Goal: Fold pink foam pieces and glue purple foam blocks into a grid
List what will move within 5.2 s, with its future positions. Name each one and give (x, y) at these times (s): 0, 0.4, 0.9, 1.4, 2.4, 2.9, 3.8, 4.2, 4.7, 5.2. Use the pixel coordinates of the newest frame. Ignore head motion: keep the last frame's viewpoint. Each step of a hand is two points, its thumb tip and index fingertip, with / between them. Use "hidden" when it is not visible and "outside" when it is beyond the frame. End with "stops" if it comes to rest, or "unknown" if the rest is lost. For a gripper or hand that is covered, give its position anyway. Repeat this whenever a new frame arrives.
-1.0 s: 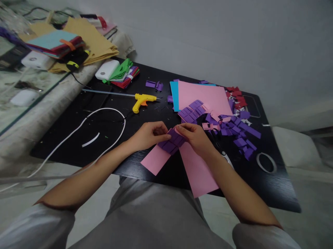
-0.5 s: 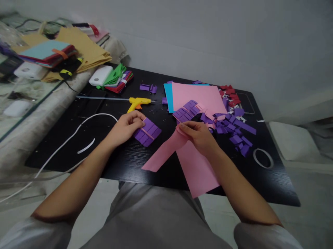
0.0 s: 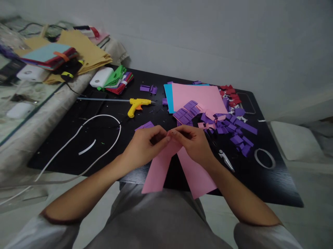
pink foam strip: (160, 165) (159, 160) (158, 162) (158, 161) (162, 159) (161, 158) (161, 157) (160, 156) (165, 147) (169, 145)
left hand: (171, 138)/(167, 142) (168, 138)/(165, 142) (164, 136)/(163, 138) (161, 135)/(159, 139) (167, 135)/(164, 136) (165, 135)/(164, 136) (165, 133)/(164, 135) (166, 133)/(164, 135) (161, 124)/(158, 126) (159, 123)/(160, 126)
right hand: (170, 131)/(168, 134) (171, 133)/(169, 136) (167, 137)/(165, 139) (169, 138)/(166, 140) (168, 135)/(168, 138) (168, 136)/(168, 137) (171, 135)/(171, 136) (172, 135)/(172, 136) (171, 132)/(171, 134) (174, 135)/(167, 133)

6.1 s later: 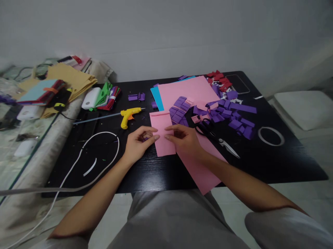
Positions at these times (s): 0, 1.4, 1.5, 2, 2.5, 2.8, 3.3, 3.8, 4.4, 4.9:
pink foam strip: (163, 133) (163, 149) (160, 145) (157, 139) (163, 128) stops
left hand: (159, 137)/(156, 132) (159, 133)/(157, 136) (156, 130)/(153, 133) (152, 128)/(149, 129) (153, 130)/(151, 119) (161, 139)/(159, 133) (157, 131)/(157, 133) (164, 142)/(160, 133) (160, 132)/(152, 137) (161, 133)/(153, 129)
right hand: (164, 136)/(165, 130) (167, 132)/(169, 137) (169, 128)/(172, 134) (163, 154)/(159, 138) (164, 144)/(164, 130) (164, 142)/(165, 131) (165, 135)/(167, 130) (165, 138)/(165, 131) (163, 135)/(167, 134) (165, 132)/(172, 129)

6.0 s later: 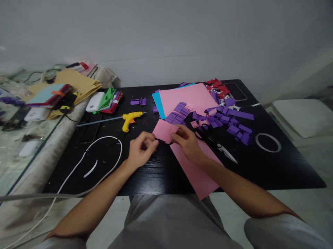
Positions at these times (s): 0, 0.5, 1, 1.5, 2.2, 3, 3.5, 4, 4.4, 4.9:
pink foam strip: (165, 131) (166, 147) (164, 146) (164, 148) (163, 149) stops
left hand: (158, 142)/(154, 141) (162, 142)/(161, 137) (162, 142)/(162, 137) (161, 141)/(161, 139) (161, 142)/(161, 142) (160, 140)/(161, 140) (161, 140)/(160, 140) (162, 145)/(159, 136) (159, 141)/(158, 138) (156, 140)/(157, 139)
right hand: (169, 133)/(170, 129) (162, 144)/(163, 137) (164, 140)/(166, 136) (164, 141)/(166, 137) (162, 142)/(163, 141) (161, 145)/(163, 143) (162, 145)/(162, 139) (166, 139)/(168, 137) stops

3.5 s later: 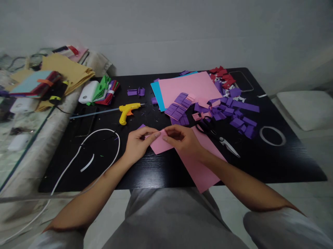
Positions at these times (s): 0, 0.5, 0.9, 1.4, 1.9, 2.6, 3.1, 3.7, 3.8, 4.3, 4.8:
right hand: (162, 139)/(162, 132) (166, 133)/(168, 130) (166, 132)/(166, 130) (166, 133)/(166, 131) (170, 132)/(166, 128) (163, 134)/(164, 134) stops

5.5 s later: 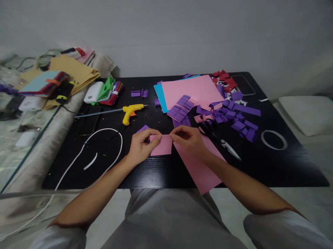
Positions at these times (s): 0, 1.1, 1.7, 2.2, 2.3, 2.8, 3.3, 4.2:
pink foam strip: (161, 145) (167, 145) (169, 147) (169, 148) (169, 149) (173, 140) (165, 138) (163, 141)
left hand: (161, 137)/(161, 137) (162, 137)/(161, 138) (161, 140)/(163, 141) (162, 139)/(162, 141) (163, 141)/(163, 143) (156, 135)/(158, 134) (160, 135)/(160, 127) (156, 128)/(156, 129)
right hand: (169, 136)/(170, 137) (167, 138)/(167, 138) (167, 140)/(166, 141) (167, 140)/(166, 140) (166, 143)/(164, 142) (175, 129)/(174, 130) (166, 138)/(166, 125) (170, 129)/(163, 128)

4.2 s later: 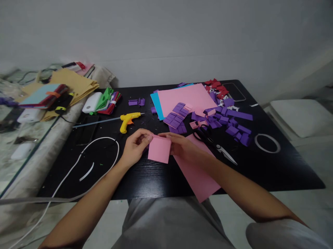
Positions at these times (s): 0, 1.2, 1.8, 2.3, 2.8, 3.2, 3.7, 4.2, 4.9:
pink foam strip: (160, 149) (166, 132) (158, 136) (157, 140) (158, 144) (158, 144) (156, 140) (153, 136) (155, 136)
left hand: (153, 136)/(153, 136) (146, 140)/(152, 134) (148, 134)/(147, 136) (147, 134)/(151, 129) (153, 136)/(155, 136) (153, 135)/(153, 134) (150, 134)/(148, 131) (145, 133)/(141, 128) (146, 132)/(145, 130)
right hand: (165, 137)/(160, 135) (177, 126)/(179, 126) (171, 130)/(171, 122) (161, 150)/(159, 136) (162, 149)/(161, 146) (160, 156)/(162, 134) (163, 145)/(164, 130) (165, 140)/(165, 135) (164, 142)/(164, 140)

